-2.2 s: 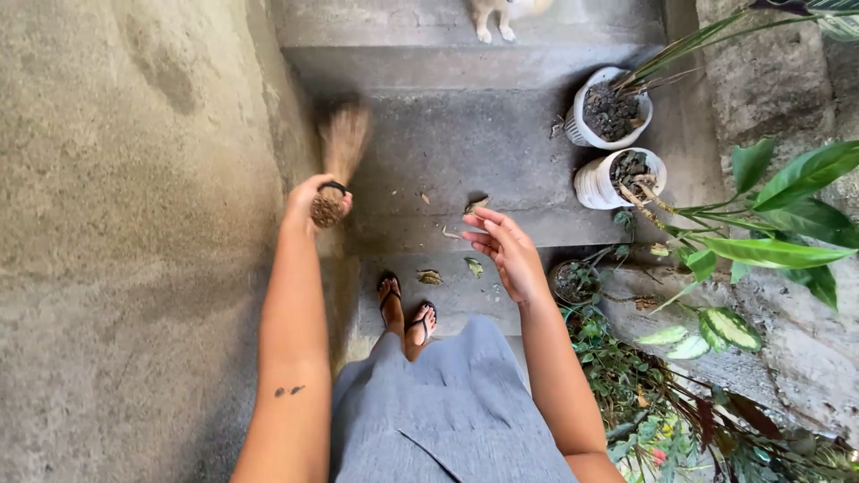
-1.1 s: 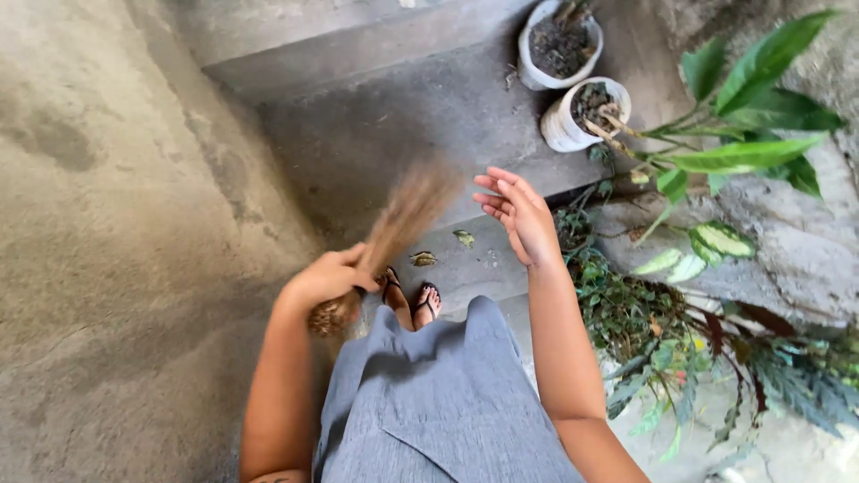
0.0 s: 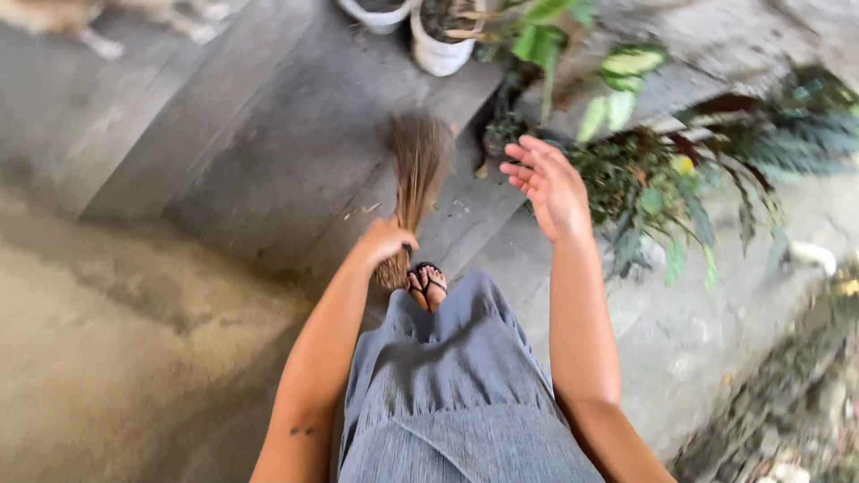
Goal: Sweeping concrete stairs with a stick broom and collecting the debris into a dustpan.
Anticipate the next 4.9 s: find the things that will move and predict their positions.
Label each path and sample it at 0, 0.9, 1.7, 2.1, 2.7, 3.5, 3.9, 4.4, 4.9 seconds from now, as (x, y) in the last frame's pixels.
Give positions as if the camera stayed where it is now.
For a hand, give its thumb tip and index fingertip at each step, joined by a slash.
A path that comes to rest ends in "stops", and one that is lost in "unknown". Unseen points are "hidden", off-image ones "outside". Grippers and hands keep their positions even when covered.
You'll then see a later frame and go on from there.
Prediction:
brown stick broom: (411, 199) (478, 254) (530, 279) (492, 315) (396, 347) (374, 399) (424, 431) (355, 350) (429, 387)
crumpled green leaf: (424, 205) (424, 205) (424, 205) (508, 267) (491, 248) stops
left hand: (422, 251)/(405, 229) (460, 277)/(452, 252) (536, 310)/(515, 289) (504, 342)/(495, 330) (429, 371)/(406, 354) (399, 412)/(402, 393) (448, 466)/(415, 437) (375, 354)/(373, 353) (452, 409)/(428, 394)
right hand: (536, 154)/(525, 142) (638, 240)/(628, 225) (626, 248)/(615, 237) (593, 269)/(579, 257) (508, 288)/(494, 280) (428, 335)/(413, 326) (429, 341)/(413, 333) (433, 338)/(419, 329) (451, 338)/(435, 330)

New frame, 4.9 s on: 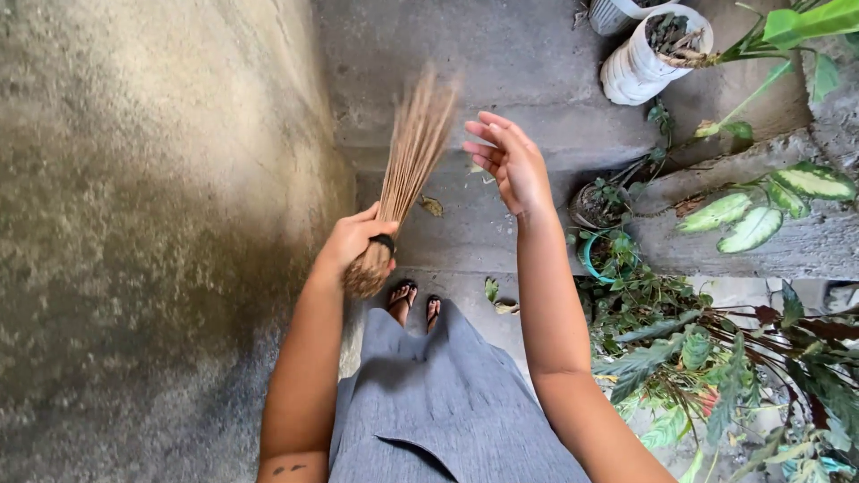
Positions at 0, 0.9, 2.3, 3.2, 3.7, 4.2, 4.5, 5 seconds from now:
brown stick broom: (400, 188) (379, 234) (506, 248) (528, 283) (512, 278) (470, 257) (512, 288) (574, 311)
yellow-brown dry leaf: (429, 205) (429, 205) (429, 205) (429, 205) (429, 205) (516, 242) (591, 303) (528, 290)
left hand: (399, 226)/(385, 207) (386, 240)/(384, 250) (494, 271)/(481, 252) (512, 285)/(502, 267) (498, 289)/(488, 268) (473, 277)/(453, 266) (501, 292)/(491, 288) (573, 344)/(553, 315)
right hand: (494, 129)/(482, 116) (506, 175)/(496, 164) (597, 316)/(591, 311) (587, 369)/(581, 362) (570, 378)/(564, 370) (576, 346)/(569, 339) (594, 362)/(586, 355) (567, 426)/(559, 420)

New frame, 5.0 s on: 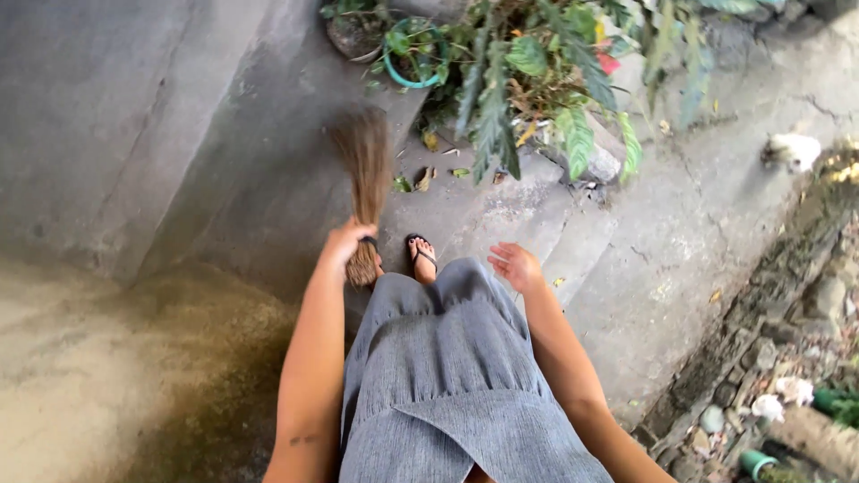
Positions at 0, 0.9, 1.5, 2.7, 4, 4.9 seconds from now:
brown stick broom: (364, 199) (440, 243) (425, 226) (461, 270) (397, 361) (469, 288)
left hand: (388, 229)/(364, 217) (422, 264)/(408, 250) (425, 240)/(415, 238) (457, 294)/(437, 284) (411, 367)/(398, 364) (470, 310)/(455, 298)
right hand: (502, 243)/(497, 243) (547, 289)/(539, 283) (549, 263)/(541, 258) (577, 265)/(566, 260) (467, 296)/(458, 294) (531, 286)/(520, 281)

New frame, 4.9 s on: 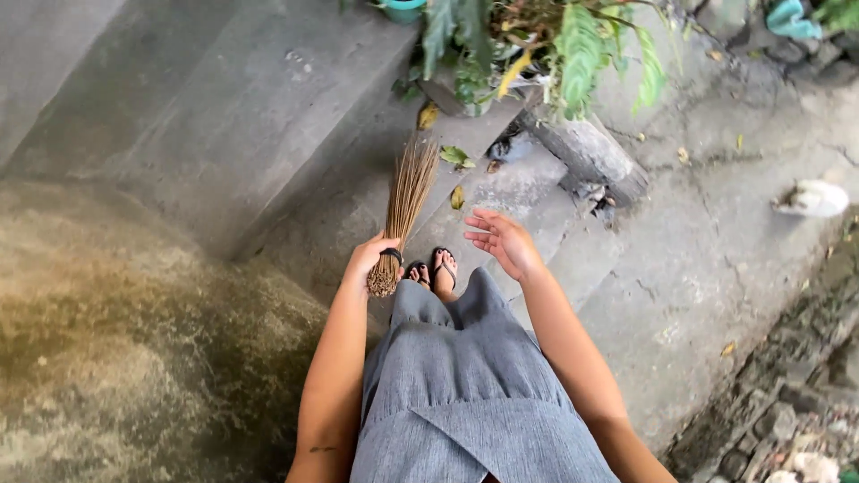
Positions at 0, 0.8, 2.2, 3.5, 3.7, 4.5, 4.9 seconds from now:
brown stick broom: (404, 215) (430, 223) (495, 193) (497, 253) (520, 266) (550, 288) (543, 268)
left hand: (398, 241)/(385, 232) (425, 260)/(402, 238) (493, 223)/(474, 201) (505, 270)/(490, 265) (519, 278)/(506, 275) (546, 299)/(533, 301) (542, 280)/(526, 270)
right hand: (489, 215)/(476, 212) (558, 245)/(544, 235) (576, 287)/(564, 274) (595, 270)/(583, 259) (598, 276)/(586, 265) (629, 307)/(615, 296) (640, 316)/(628, 305)

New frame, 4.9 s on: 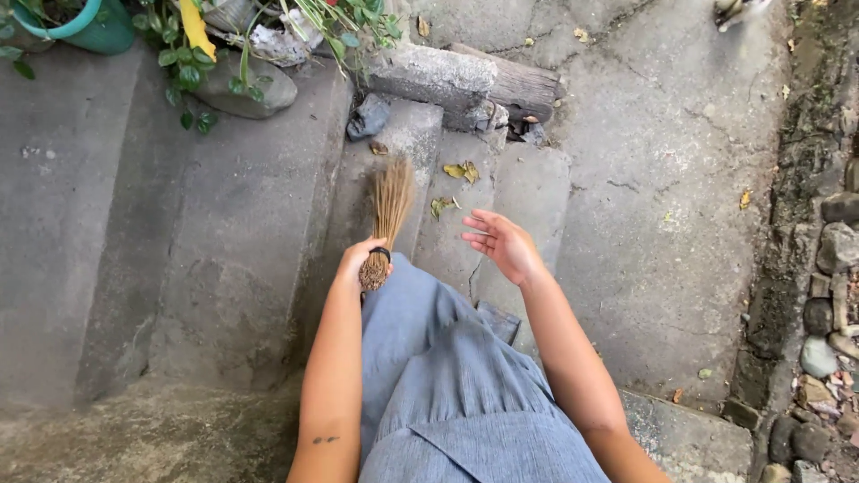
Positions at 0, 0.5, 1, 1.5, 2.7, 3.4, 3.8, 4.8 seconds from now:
brown stick broom: (385, 224) (391, 199) (381, 149) (386, 134) (425, 125) (450, 107) (461, 110) (502, 219)
left hand: (385, 240)/(375, 238) (398, 222)/(378, 215) (393, 204)/(371, 181) (379, 170)/(365, 154) (422, 137)/(410, 138) (434, 118)/(423, 121) (453, 118)/(442, 120) (524, 230)/(504, 239)
right hand: (488, 217)/(473, 212) (504, 211)/(489, 205) (490, 185)/(476, 180) (495, 105)/(482, 105) (504, 54)/(490, 55) (566, 75)/(552, 74) (554, 42)/(540, 40) (533, 126)/(519, 131)

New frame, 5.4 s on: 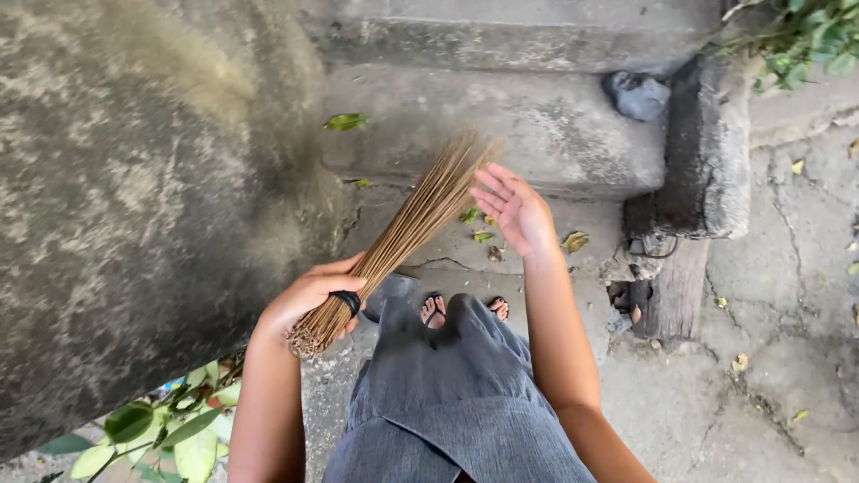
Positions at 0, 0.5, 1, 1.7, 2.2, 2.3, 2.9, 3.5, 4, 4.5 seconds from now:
brown stick broom: (389, 244) (515, 156) (494, 141) (355, 161) (360, 217) (359, 213) (373, 268) (400, 258) (378, 279) (409, 315)
long bright green leaf: (345, 122) (345, 122) (345, 122) (345, 122) (336, 200) (337, 204) (345, 234) (360, 296) stops
left hand: (365, 283)/(369, 261) (510, 179)/(508, 184) (482, 159)/(478, 170) (353, 193)/(366, 197) (352, 234)/(370, 231) (344, 233)/(366, 225) (366, 304)/(384, 294) (396, 299)/(418, 288) (371, 330)/(388, 318) (403, 340)/(420, 335)
right hand: (508, 179)/(490, 167) (561, 177)/(547, 163) (608, 167)/(593, 156) (496, 180)/(479, 174) (505, 189)/(487, 184) (502, 189)/(484, 183) (489, 208)/(472, 203) (505, 228)/(488, 225) (500, 244)/(484, 240) (465, 274)/(451, 271)

